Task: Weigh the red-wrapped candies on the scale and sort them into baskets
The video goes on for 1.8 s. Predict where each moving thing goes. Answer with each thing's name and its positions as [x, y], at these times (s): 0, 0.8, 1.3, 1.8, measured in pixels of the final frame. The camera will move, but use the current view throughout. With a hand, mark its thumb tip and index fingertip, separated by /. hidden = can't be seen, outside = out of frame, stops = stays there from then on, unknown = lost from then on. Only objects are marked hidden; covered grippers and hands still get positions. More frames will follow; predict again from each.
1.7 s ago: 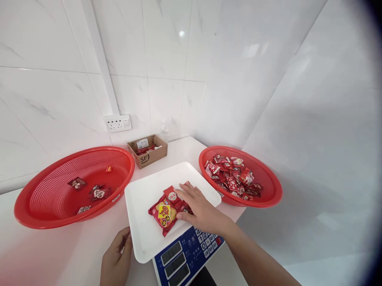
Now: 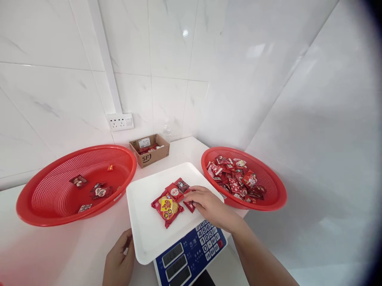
right hand: [197, 202]/[183, 202] [191, 199]/[181, 196] [166, 216]/[164, 191] [200, 192]/[196, 180]

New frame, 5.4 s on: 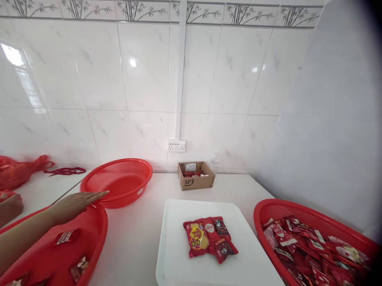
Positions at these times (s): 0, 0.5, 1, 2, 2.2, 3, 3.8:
large red and yellow snack packet: [196, 237] [196, 237] [196, 237] [190, 225] [195, 238] [147, 208] [147, 208]
small dark red candy: [220, 226] [220, 226] [220, 226] [222, 228] [223, 229] [156, 195] [156, 195]
red plastic basket: [118, 182] [137, 191] [144, 186] [154, 197] stops
left hand: [89, 205]/[107, 194] [99, 195]/[111, 190] [144, 211]/[148, 204] [231, 254]/[223, 234] [224, 235]/[218, 226] [170, 178]/[167, 173] [205, 222]/[206, 223]

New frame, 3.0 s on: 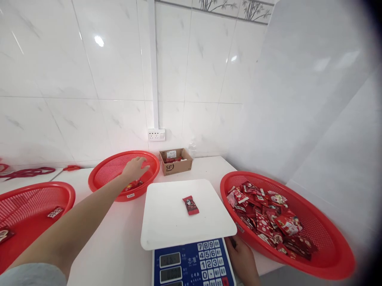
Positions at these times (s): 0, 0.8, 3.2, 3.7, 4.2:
large red cartoon snack packet: hidden hidden hidden [278, 209] [188, 199]
left hand: [150, 165]/[147, 161] [182, 196]/[183, 197] unknown
right hand: [225, 235]/[223, 238] [225, 234]/[222, 235] [276, 223]/[278, 217] [276, 209]/[276, 211] [193, 205]/[190, 189]

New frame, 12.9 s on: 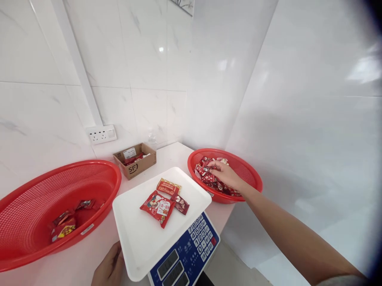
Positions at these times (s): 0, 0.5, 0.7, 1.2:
small plain red candy: [208, 167] [167, 195] stops
right hand: [211, 170]/[206, 167] [183, 189]/[177, 180] [202, 187]/[196, 180] [223, 192]/[220, 187]

